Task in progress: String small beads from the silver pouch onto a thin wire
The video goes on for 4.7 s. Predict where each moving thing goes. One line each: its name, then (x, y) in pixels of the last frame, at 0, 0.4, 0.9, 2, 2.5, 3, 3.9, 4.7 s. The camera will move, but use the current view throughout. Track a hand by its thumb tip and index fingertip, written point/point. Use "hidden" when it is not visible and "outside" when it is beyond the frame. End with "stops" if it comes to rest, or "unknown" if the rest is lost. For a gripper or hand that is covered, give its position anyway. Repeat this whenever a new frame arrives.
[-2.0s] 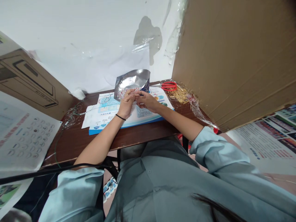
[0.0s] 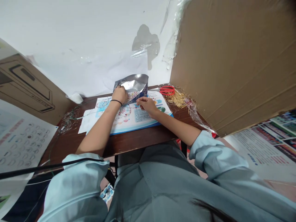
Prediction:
thin wire strung with small beads: (127, 111) (127, 110) (128, 111) (135, 108) (135, 110) (133, 111) stops
left hand: (126, 92)/(126, 90) (125, 86)/(125, 86) (135, 96)/(137, 98) (137, 102)/(137, 100) (137, 101)/(135, 100) unknown

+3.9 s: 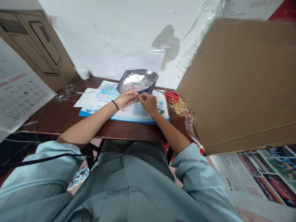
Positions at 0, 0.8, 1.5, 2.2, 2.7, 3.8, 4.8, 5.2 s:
thin wire strung with small beads: (132, 104) (132, 104) (133, 103) (131, 99) (128, 101) (133, 98) (138, 94) (139, 92)
left hand: (139, 94)/(138, 95) (139, 95)/(138, 96) (141, 95)/(138, 94) (137, 89)/(133, 90) (123, 77)/(120, 80) (137, 89)/(138, 89) (138, 94)/(139, 92) (133, 81)/(140, 91)
right hand: (139, 96)/(139, 100) (140, 96)/(139, 100) (138, 95)/(138, 96) (137, 94)/(140, 96) (138, 94)/(141, 96) (148, 95)/(146, 92) (154, 83)/(149, 84) (156, 90)/(150, 88)

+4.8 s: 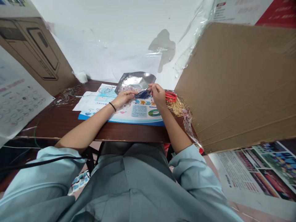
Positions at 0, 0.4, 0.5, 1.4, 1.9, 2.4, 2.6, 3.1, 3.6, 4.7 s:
thin wire strung with small beads: (136, 96) (138, 94) (138, 94) (133, 101) (133, 102) (131, 106) (131, 105) (130, 106) (126, 103) (131, 84)
left hand: (136, 96)/(138, 94) (132, 84)/(139, 94) (131, 83)/(139, 93) (135, 85)/(142, 86) (137, 94)/(139, 92) (135, 95)/(134, 101) (136, 96)/(136, 100) (134, 93)/(133, 98) (122, 97)/(120, 96) (126, 65)/(123, 65)
right hand: (152, 85)/(147, 86) (154, 91)/(148, 90) (151, 92)/(146, 92) (136, 96)/(136, 99) (143, 94)/(144, 96) (139, 99)/(140, 100) (139, 99)/(139, 100) (139, 99)/(139, 100) (138, 100)/(138, 101) (136, 100)/(137, 101)

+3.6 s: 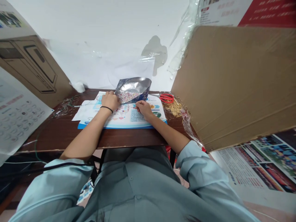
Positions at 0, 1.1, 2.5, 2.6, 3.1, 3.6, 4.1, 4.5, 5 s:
thin wire strung with small beads: (124, 108) (127, 89) (119, 107) (121, 106) (126, 108) (126, 108) (132, 107) stops
left hand: (120, 102)/(119, 102) (121, 72)/(118, 73) (120, 85)/(117, 85) (121, 86)/(118, 85) (136, 97)/(136, 97) (136, 92)/(137, 92) (138, 101)/(137, 102) stops
right hand: (136, 104)/(136, 105) (134, 105)/(135, 106) (133, 105)/(134, 107) (133, 105)/(134, 106) (134, 104)/(135, 105) (134, 103)/(134, 104) (139, 99)/(139, 98) (140, 101)/(139, 103) (140, 102)/(139, 104)

